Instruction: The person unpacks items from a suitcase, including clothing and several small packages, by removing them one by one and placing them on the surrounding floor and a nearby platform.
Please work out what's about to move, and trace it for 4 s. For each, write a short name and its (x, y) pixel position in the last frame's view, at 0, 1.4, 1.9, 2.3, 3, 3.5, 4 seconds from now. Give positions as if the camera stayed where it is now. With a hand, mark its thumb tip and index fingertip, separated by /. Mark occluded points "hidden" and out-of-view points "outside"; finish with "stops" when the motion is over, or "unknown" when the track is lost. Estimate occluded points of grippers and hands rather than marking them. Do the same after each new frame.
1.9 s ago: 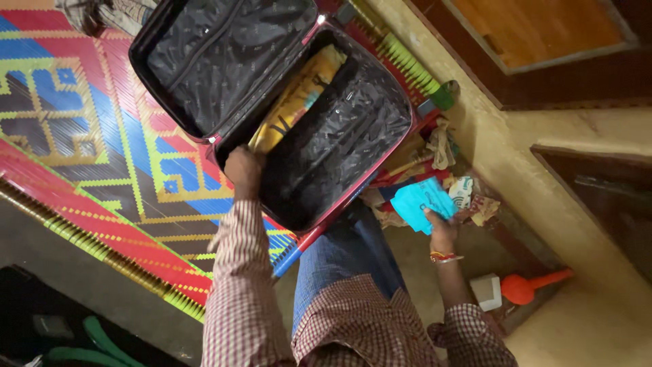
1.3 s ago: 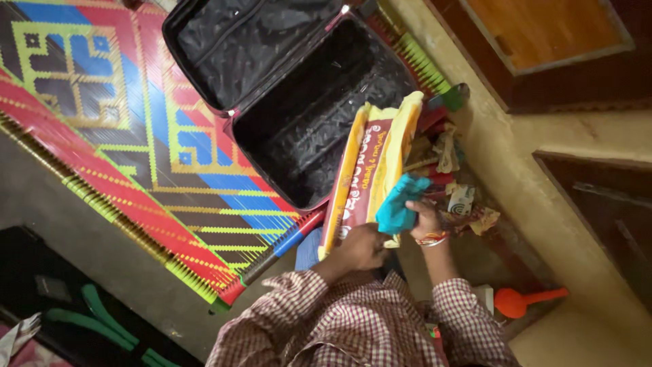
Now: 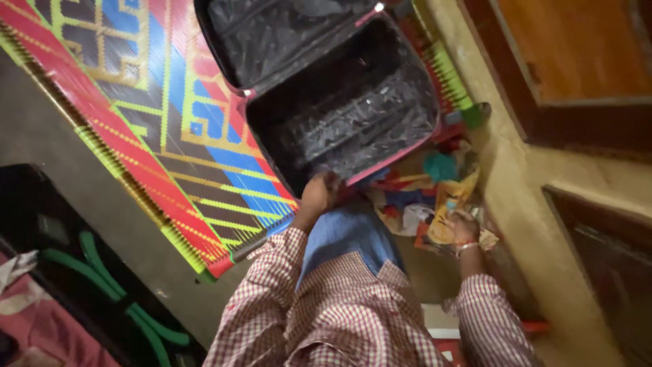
yellow printed bag: (451, 207) (453, 168) stops
left hand: (341, 181)/(337, 175) (291, 139)/(291, 143) (293, 151)/(292, 152) (295, 159)/(292, 159) (290, 160)/(287, 159) (309, 144)/(308, 140) (312, 140)/(310, 144)
right hand: (454, 197)/(451, 196) (403, 178)/(402, 176) (311, 166)/(304, 155) (339, 146)/(333, 124) (386, 97)/(388, 91) (378, 106)/(382, 105) (365, 109)/(369, 101)

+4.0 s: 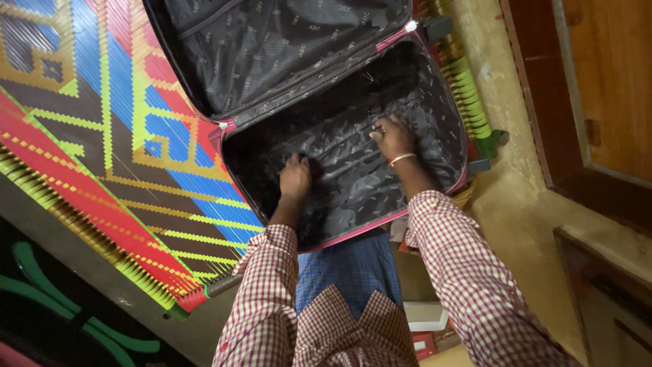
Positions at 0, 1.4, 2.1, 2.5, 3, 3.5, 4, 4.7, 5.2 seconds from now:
small metal pin: hidden hidden (362, 144) (362, 144) (362, 144) hidden hidden (411, 129) (404, 127)
left hand: (306, 162)/(302, 164) (320, 166)/(319, 164) (324, 147)/(322, 149) (320, 151)/(320, 142) (339, 143)/(339, 138) (360, 133)/(356, 122) (356, 139)/(351, 138) (354, 141)/(348, 140) (352, 144)/(348, 141)
right hand: (371, 135)/(376, 126) (350, 154)/(337, 144) (356, 153)/(348, 140) (389, 130)/(388, 113) (405, 122)/(405, 105) (416, 126)/(427, 99) (407, 121)/(408, 117) (407, 131)/(404, 124) (404, 131)/(406, 128)

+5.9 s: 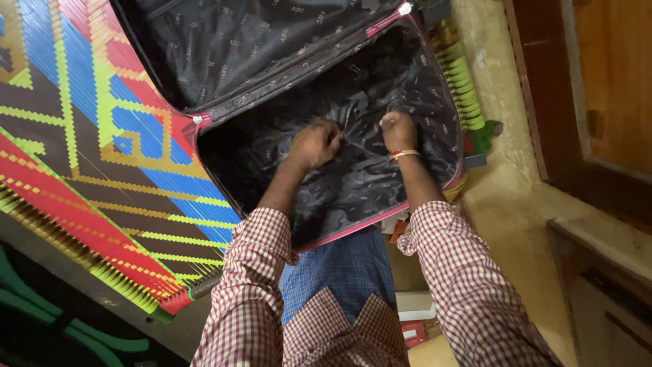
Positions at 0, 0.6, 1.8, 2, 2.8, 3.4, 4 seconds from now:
small metal pin: (382, 123) (394, 201) (505, 314) (510, 320) (463, 289) hidden hidden
left hand: (341, 141)/(336, 138) (370, 175)/(374, 175) (403, 204)/(405, 193) (406, 207)/(409, 195) (391, 198)/(396, 185) (399, 137)/(403, 128) (428, 133)/(428, 107)
right hand: (382, 119)/(383, 121) (376, 177)/(375, 172) (422, 206)/(425, 203) (424, 201)/(427, 196) (402, 196)/(401, 185) (421, 154)/(419, 150) (436, 104)/(443, 101)

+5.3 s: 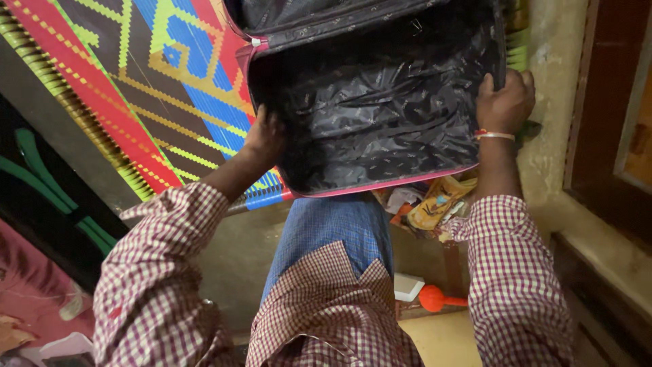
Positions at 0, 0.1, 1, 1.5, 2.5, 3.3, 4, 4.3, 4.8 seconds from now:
pink suitcase with black lining: (372, 71) (371, 73) (370, 70) (366, 73) (368, 74) (357, 75) (363, 72) (353, 61) (373, 42)
left hand: (280, 147)/(281, 130) (283, 168)/(291, 129) (297, 163)/(300, 154) (275, 171)/(285, 147) (288, 105)/(284, 81) (271, 77)/(258, 72) (356, 150)/(338, 134) (363, 164)/(369, 139) (346, 99)/(342, 103)
right hand: (489, 79)/(501, 76) (489, 80)/(501, 78) (333, 139)/(333, 137) (301, 139)/(301, 148) (303, 128)/(318, 135) (313, 192)/(311, 198) (326, 194)/(327, 190) (379, 129)/(389, 144) (387, 116)/(396, 136)

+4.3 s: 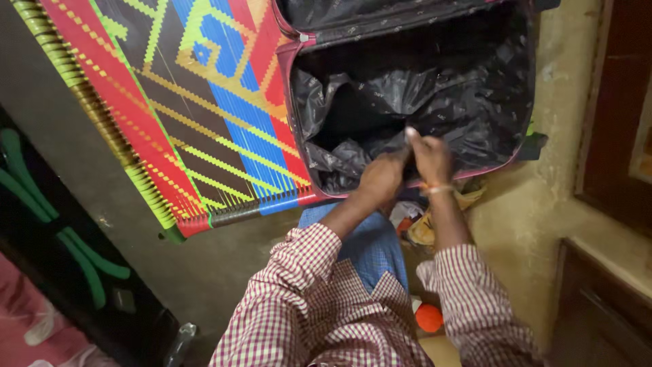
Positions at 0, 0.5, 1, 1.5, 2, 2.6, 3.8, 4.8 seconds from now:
pink suitcase with black lining: (407, 69) (421, 55) (422, 43) (422, 42) (422, 41) (421, 38) stops
left hand: (400, 170)/(408, 145) (382, 107)/(375, 111) (432, 89)/(424, 90) (439, 64)/(431, 64) (440, 60)/(433, 58) (444, 58)/(438, 55) (445, 72)/(443, 66) (416, 104)/(417, 97)
right hand: (412, 137)/(419, 152) (423, 125)/(429, 145) (417, 132)/(420, 138) (417, 138)/(423, 139) (420, 134)/(422, 136) (422, 136)/(423, 140) (432, 131)/(428, 129) (433, 128)/(428, 128)

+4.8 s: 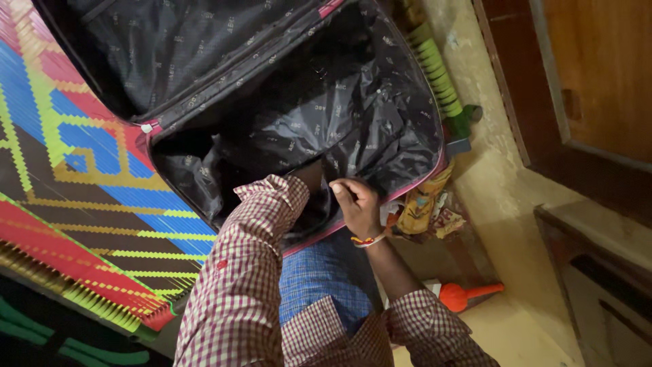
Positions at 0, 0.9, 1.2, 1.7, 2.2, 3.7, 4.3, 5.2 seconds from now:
pink suitcase with black lining: (283, 97) (297, 107) (299, 107) (298, 112) (298, 112) (293, 118) (298, 130) (305, 142)
yellow printed bag: (422, 204) (422, 204) (422, 204) (422, 204) (422, 204) (422, 204) (422, 204) (442, 193)
left hand: (328, 144)/(327, 134) (279, 180)/(278, 163) (273, 207)/(259, 188) (269, 209)/(263, 207) (275, 193)/(272, 191) (319, 216)/(311, 197) (344, 230)/(344, 211) (355, 220)/(349, 201)
right hand: (336, 185)/(334, 183) (297, 168)/(311, 153) (315, 136)/(332, 116) (366, 110)/(379, 79) (324, 138)/(321, 122) (369, 243)/(369, 240) (377, 235)/(376, 235) (415, 176)/(422, 171)

